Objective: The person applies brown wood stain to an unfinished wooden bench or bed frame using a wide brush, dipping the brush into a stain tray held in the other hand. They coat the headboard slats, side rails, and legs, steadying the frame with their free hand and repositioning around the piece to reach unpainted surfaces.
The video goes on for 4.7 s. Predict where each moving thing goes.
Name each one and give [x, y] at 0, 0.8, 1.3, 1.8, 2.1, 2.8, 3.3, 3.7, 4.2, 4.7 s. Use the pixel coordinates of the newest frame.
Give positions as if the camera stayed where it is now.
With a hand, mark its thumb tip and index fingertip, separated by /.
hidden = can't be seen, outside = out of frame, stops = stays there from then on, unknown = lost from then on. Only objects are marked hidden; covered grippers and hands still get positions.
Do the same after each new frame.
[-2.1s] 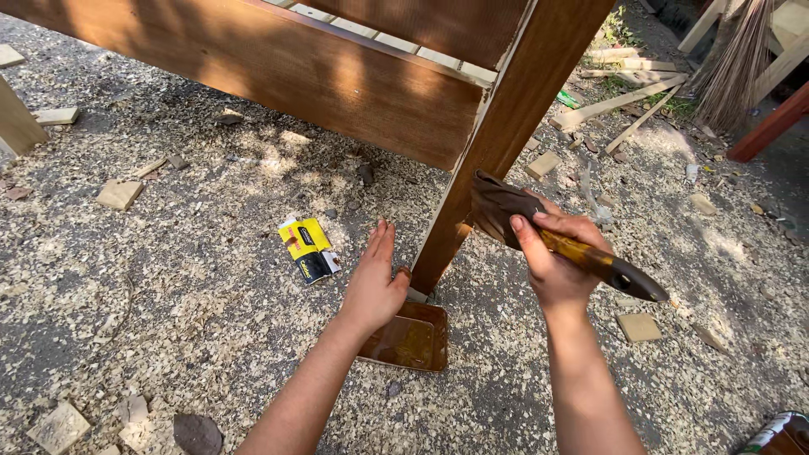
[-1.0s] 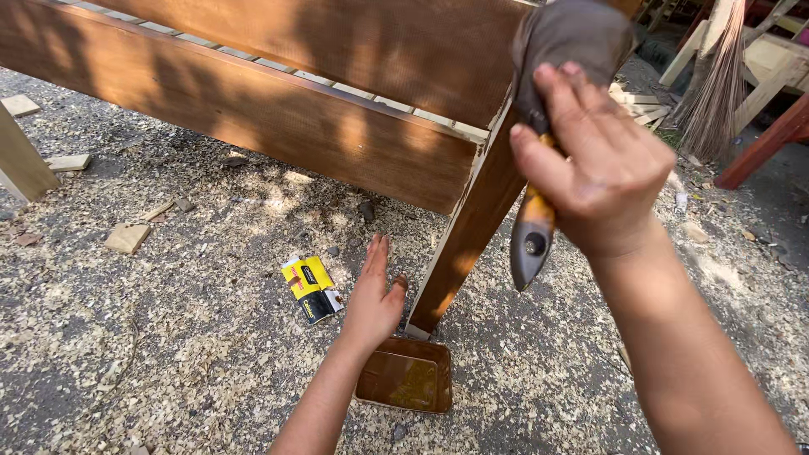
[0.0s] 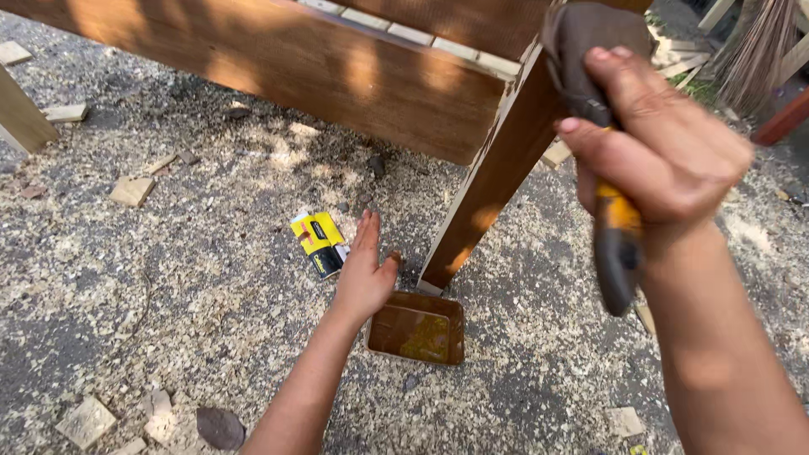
cloth-wrapped brush with yellow handle: [607, 152] [532, 217] [506, 214] [499, 224] [528, 227] [515, 219] [741, 110] [514, 194] [335, 149] [425, 152]
rectangular plastic stain tray: [417, 327] [474, 271] [482, 271] [481, 269] [486, 269] [481, 273] [477, 279] [459, 263] [342, 201] [378, 204]
left hand: [388, 260]/[371, 213] [437, 313]/[428, 231] [440, 313]/[440, 229] [442, 312]/[440, 226] [459, 320]/[441, 225] [463, 316]/[438, 226] [450, 323]/[449, 235] [429, 305]/[421, 227] [303, 249]/[283, 161] [333, 253]/[335, 163]
right hand: [558, 117]/[565, 132] [508, 227]/[518, 219] [490, 227]/[493, 217] [488, 232]/[488, 222] [517, 220]/[516, 218] [503, 223]/[507, 211] [667, 120]/[701, 110] [488, 216]/[492, 199] [325, 169]/[333, 148] [402, 164]/[402, 142]

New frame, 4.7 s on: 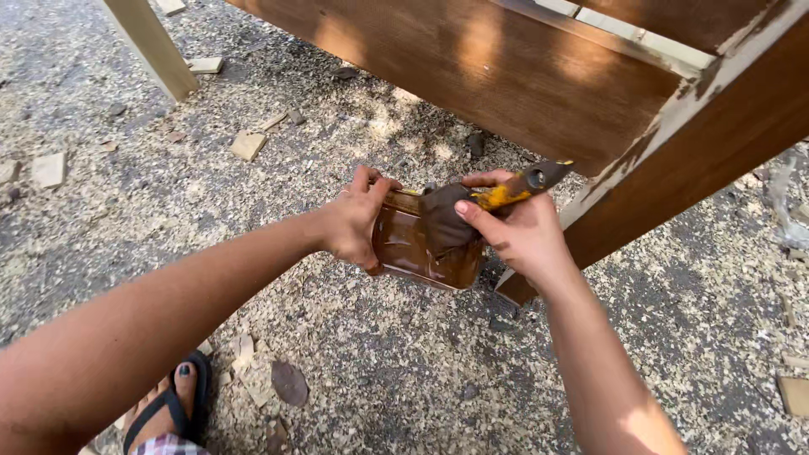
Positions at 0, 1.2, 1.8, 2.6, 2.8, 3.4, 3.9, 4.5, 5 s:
cloth-wrapped brush with yellow handle: [487, 202] [475, 289] [467, 285] outside hidden hidden hidden hidden hidden
rectangular plastic stain tray: [425, 240] [429, 307] [416, 296] hidden hidden hidden hidden hidden hidden
left hand: [369, 275]/[393, 185] [382, 301]/[453, 244] [406, 258]/[441, 251] [766, 259]/outside outside outside outside outside outside
right hand: [460, 210]/[465, 186] [457, 295]/[468, 285] [454, 280]/[464, 272] outside unknown

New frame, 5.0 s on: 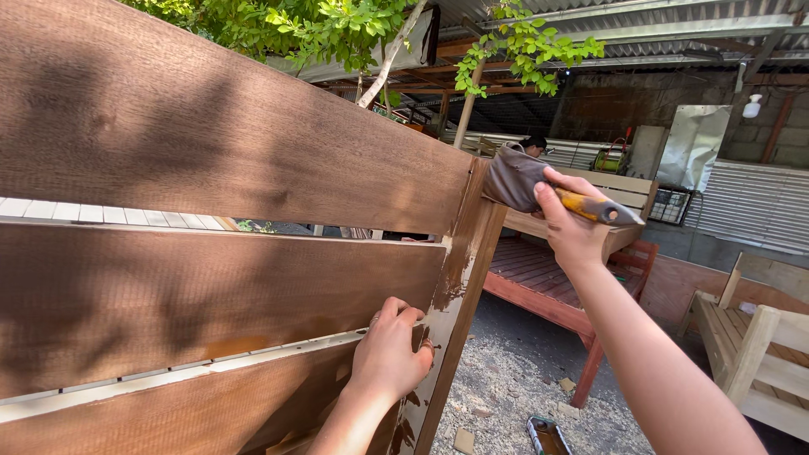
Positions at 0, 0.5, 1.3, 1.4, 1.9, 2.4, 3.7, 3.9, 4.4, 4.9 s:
cloth-wrapped brush with yellow handle: [554, 193] [516, 214] [515, 264] [512, 276] [489, 296] [517, 258] [485, 321] [468, 377] [488, 369] [496, 292]
left hand: [427, 346]/[418, 317] [423, 359]/[415, 329] [408, 396]/[400, 363] [411, 399]/[403, 365] [417, 399]/[408, 366] [436, 399]/[426, 367] [407, 398]/[402, 369] [408, 402]/[402, 377] [398, 419]/[391, 391] [402, 416]/[395, 383]
right hand: [536, 190]/[541, 176] [492, 222]/[491, 210] [495, 269]/[496, 258] [493, 277]/[496, 267] [479, 312]/[473, 280] [497, 260]/[505, 238] [467, 318]/[472, 304] [451, 370]/[453, 352] [469, 367]/[469, 355] [482, 299]/[483, 286]

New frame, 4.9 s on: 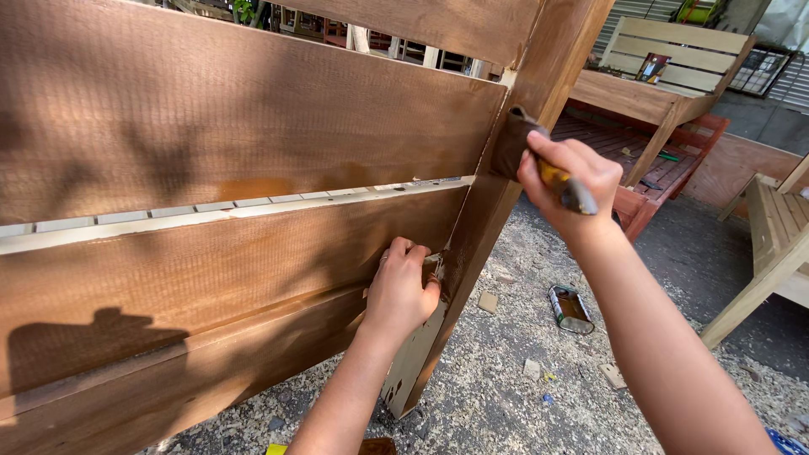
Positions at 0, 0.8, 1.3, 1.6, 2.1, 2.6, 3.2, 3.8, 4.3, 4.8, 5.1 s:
cloth-wrapped brush with yellow handle: [541, 164] [583, 32] [583, 90] [480, 249] [405, 368] [455, 333] [447, 338] [432, 314] [451, 283] [455, 309] [535, 178]
left hand: [432, 282]/[425, 253] [439, 267]/[434, 243] [455, 278]/[451, 256] [432, 274]/[429, 261] [380, 330]/[382, 308] [376, 375]/[377, 354] [387, 359]/[387, 339] [339, 368]/[343, 343] [354, 367]/[355, 344] [375, 358]/[374, 337] [389, 362]/[387, 343]
right hand: [524, 172]/[528, 157] [570, 26]/[577, 9] [564, 80]/[573, 63] [472, 239]/[473, 224] [400, 367]/[397, 350] [444, 324]/[443, 311] [436, 324]/[434, 313] [421, 318]/[403, 297] [434, 313]/[428, 292] [456, 333]/[445, 325] [506, 200]/[499, 188]

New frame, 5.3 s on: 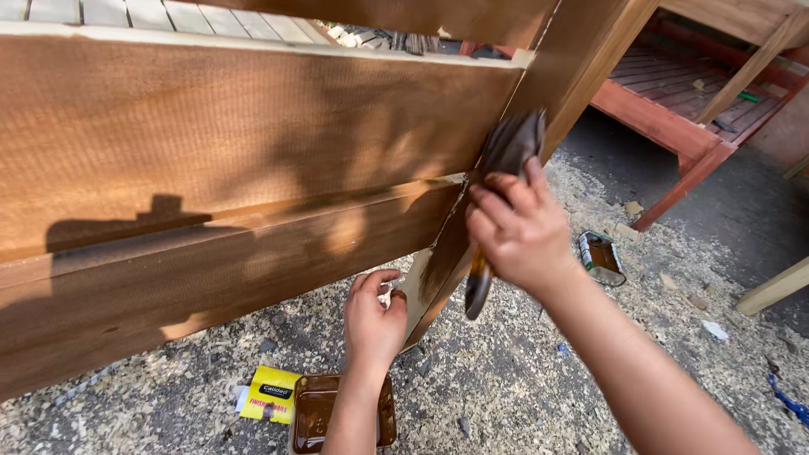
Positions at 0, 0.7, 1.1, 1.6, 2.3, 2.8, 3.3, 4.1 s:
cloth-wrapped brush with yellow handle: [497, 209] [433, 299] [421, 292] [428, 306] [432, 329] [426, 313] [415, 292] [418, 355]
left hand: [394, 294]/[395, 274] [360, 311]/[360, 291] [375, 312]/[374, 292] [369, 313]/[369, 292] [381, 309]/[380, 288] [377, 310]/[376, 290] [362, 314]/[361, 296] [326, 317]/[325, 299]
right hand: [472, 228]/[478, 217] [423, 315]/[415, 304] [419, 303]/[413, 290] [414, 316]/[407, 301] [423, 342]/[418, 336] [422, 335]/[414, 327] [412, 317]/[407, 308] [399, 358]/[394, 349]

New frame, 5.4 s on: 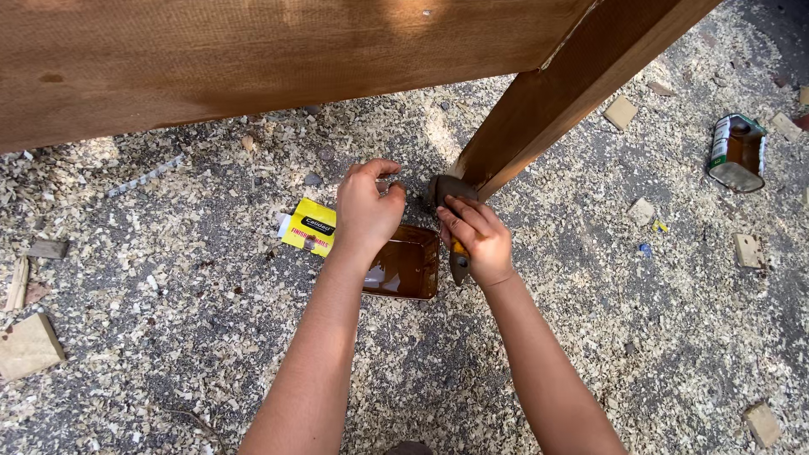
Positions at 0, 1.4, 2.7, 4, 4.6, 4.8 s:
cloth-wrapped brush with yellow handle: [455, 227] [466, 191] [488, 156] [511, 175] [532, 157] [509, 157]
left hand: [395, 187]/[395, 169] [429, 195]/[426, 175] [461, 187]/[448, 155] [482, 177]/[465, 141] [472, 181]/[459, 144] [458, 192]/[448, 150]
right hand: [451, 224]/[441, 204] [464, 192]/[464, 176] [478, 167]/[490, 152] [496, 174]/[497, 158] [514, 162]/[519, 146] [497, 151]/[505, 138]

